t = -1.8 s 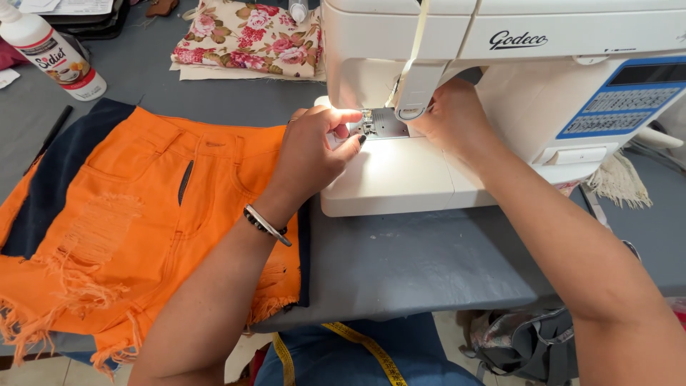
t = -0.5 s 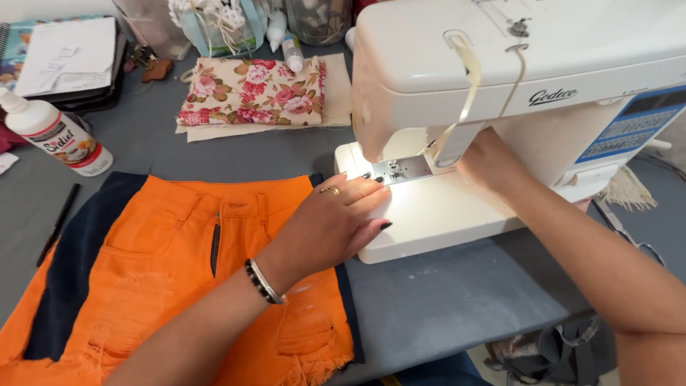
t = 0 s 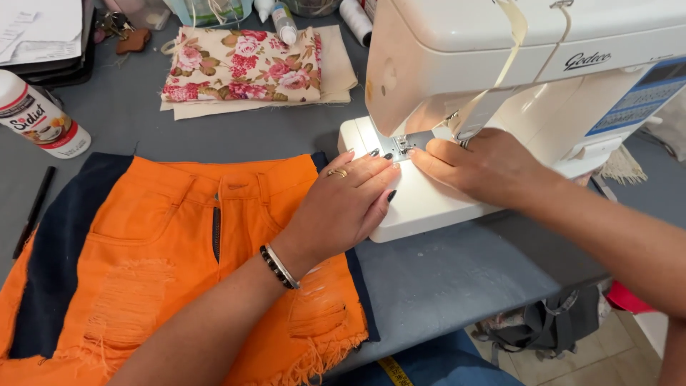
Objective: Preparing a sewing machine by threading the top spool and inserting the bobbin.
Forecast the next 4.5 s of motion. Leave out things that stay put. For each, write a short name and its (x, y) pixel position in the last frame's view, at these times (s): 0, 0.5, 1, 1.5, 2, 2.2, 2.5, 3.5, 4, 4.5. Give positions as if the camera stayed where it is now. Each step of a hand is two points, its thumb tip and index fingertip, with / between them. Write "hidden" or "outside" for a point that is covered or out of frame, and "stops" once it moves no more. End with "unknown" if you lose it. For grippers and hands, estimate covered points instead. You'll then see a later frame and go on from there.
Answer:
left hand: (393, 198)/(397, 170) (384, 197)/(397, 174) (394, 194)/(401, 171) (362, 108)/(359, 108) (379, 108)/(380, 94) (392, 107)/(391, 87) (382, 117)/(377, 98) (377, 146)/(373, 149) (450, 173)/(446, 174) (379, 180)/(365, 190)
right hand: (439, 160)/(430, 156) (456, 164)/(430, 156) (427, 116)/(430, 116) (391, 105)/(394, 98) outside unknown

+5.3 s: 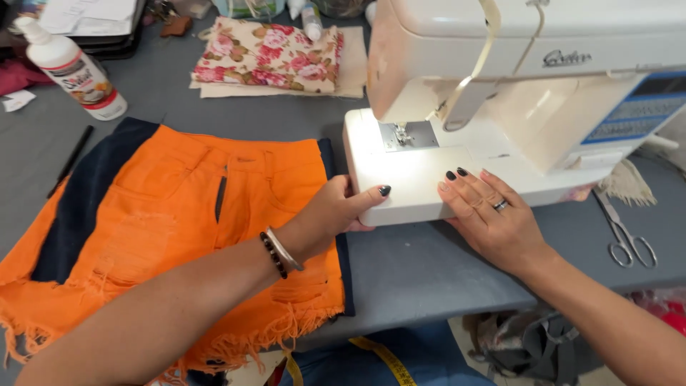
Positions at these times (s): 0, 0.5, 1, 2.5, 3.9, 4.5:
white sewing machine extension table: (402, 182) (240, 178) (224, 171) stops
small metal bobbin: hidden hidden hidden (382, 222) (369, 173) (371, 180)
metal bobbin case: hidden hidden hidden (386, 222) (397, 233) (395, 240)
left hand: (392, 187)/(365, 186) (200, 195)/(205, 195) (261, 198)/(259, 182) (379, 241)/(385, 207) (359, 178)/(356, 146) (365, 191)/(370, 172)
right hand: (445, 215)/(440, 191) (431, 205)/(413, 190) (370, 247)/(375, 231) (399, 218)/(404, 219) (407, 246)/(398, 248) (405, 240)/(388, 232)

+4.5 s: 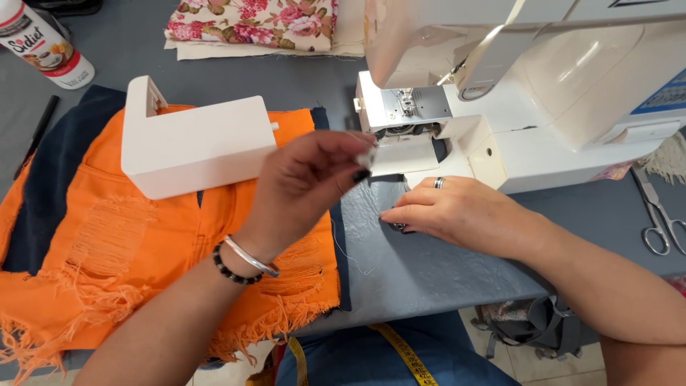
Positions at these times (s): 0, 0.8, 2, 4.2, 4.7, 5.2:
small metal bobbin: (366, 159) (388, 188) (378, 178) hidden hidden outside
left hand: (359, 173)/(364, 149) (383, 200)/(389, 179) (377, 191)/(381, 167) unknown
right hand: (408, 224)/(389, 215) (426, 188)/(412, 171) (422, 133)/(430, 101) unknown

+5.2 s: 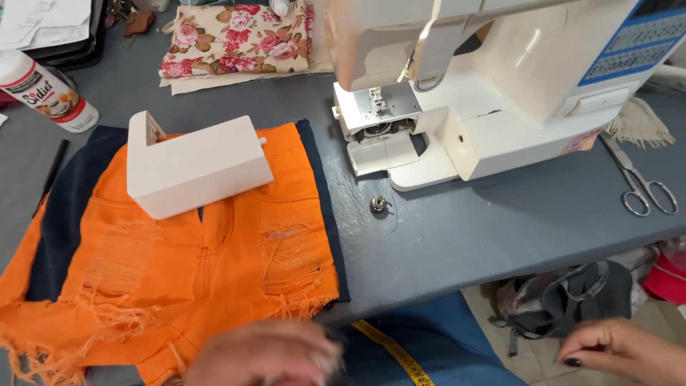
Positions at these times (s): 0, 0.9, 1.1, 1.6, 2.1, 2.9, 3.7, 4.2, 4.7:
small metal bobbin: (327, 362) (341, 170) (340, 176) (346, 180) (352, 183) (392, 217) (388, 203) (392, 167) (388, 144)
left hand: outside/(333, 359) (338, 184)/(341, 155) (336, 186)/(339, 159) (341, 193)/(345, 168) (348, 196)/(352, 173) (389, 223)/(392, 205) (385, 214)/(384, 194) (388, 172)/(393, 153) (382, 156)/(381, 132)
right hand: (569, 356)/(555, 363) (370, 142)/(368, 138) (394, 140)/(378, 135) (414, 154)/(397, 141) (412, 190)/(401, 182) (415, 255)/(400, 245) (400, 213)/(400, 210) (410, 143)/(408, 137) (398, 165)/(400, 168)

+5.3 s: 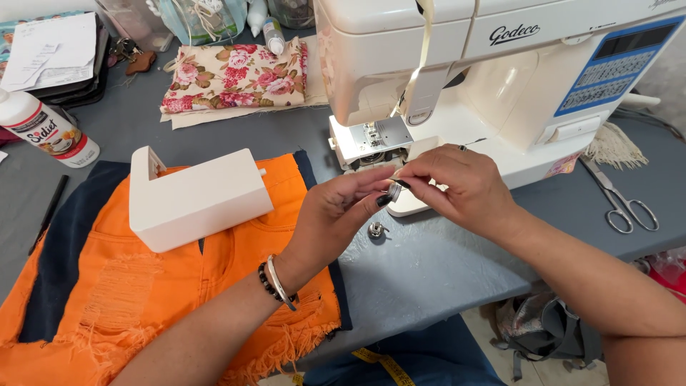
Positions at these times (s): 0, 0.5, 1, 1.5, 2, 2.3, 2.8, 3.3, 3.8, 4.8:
small metal bobbin: (394, 191) (390, 190) (390, 197) (559, 160) outside outside outside outside outside outside
left hand: (386, 197)/(388, 167) (389, 198)/(389, 178) (398, 202)/(381, 173) (467, 274)/(465, 242) outside unknown
right hand: (405, 177)/(401, 176) (400, 208)/(399, 211) (392, 209)/(393, 189) (466, 267)/(466, 264) outside outside outside outside outside outside

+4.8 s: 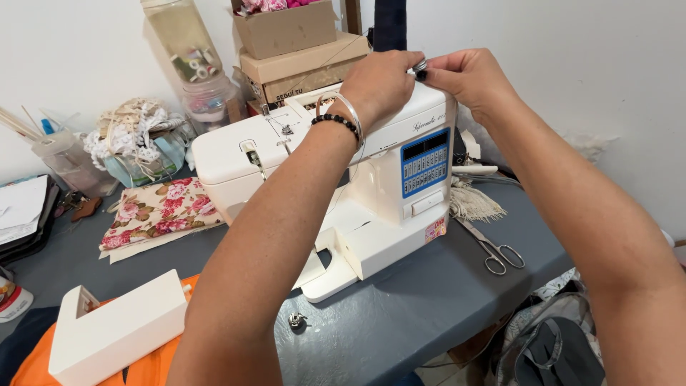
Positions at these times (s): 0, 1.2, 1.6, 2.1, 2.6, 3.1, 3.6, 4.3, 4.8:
small metal bobbin: (419, 66) (424, 82) (421, 78) (426, 69) (424, 71) (425, 71) (424, 70) stops
silver scissors: (491, 248) (491, 248) (495, 263) (513, 191) (512, 84) (497, 77) (497, 77) (502, 89) (501, 76)
left hand: (403, 75)/(423, 58) (406, 83)/(403, 87) (403, 81)/(400, 87) (403, 75)/(430, 57) (402, 76)/(427, 59) (405, 75)/(428, 61) (401, 77)/(427, 63) (407, 79)/(417, 88) (412, 72)/(431, 67)
right hand: (421, 74)/(421, 70) (477, 116)/(474, 102) (476, 237)/(473, 218) (545, 214)/(531, 210) (474, 79)/(489, 87) (448, 71)/(472, 84) (444, 71)/(462, 84) (447, 73)/(474, 90) (447, 69)/(469, 82)

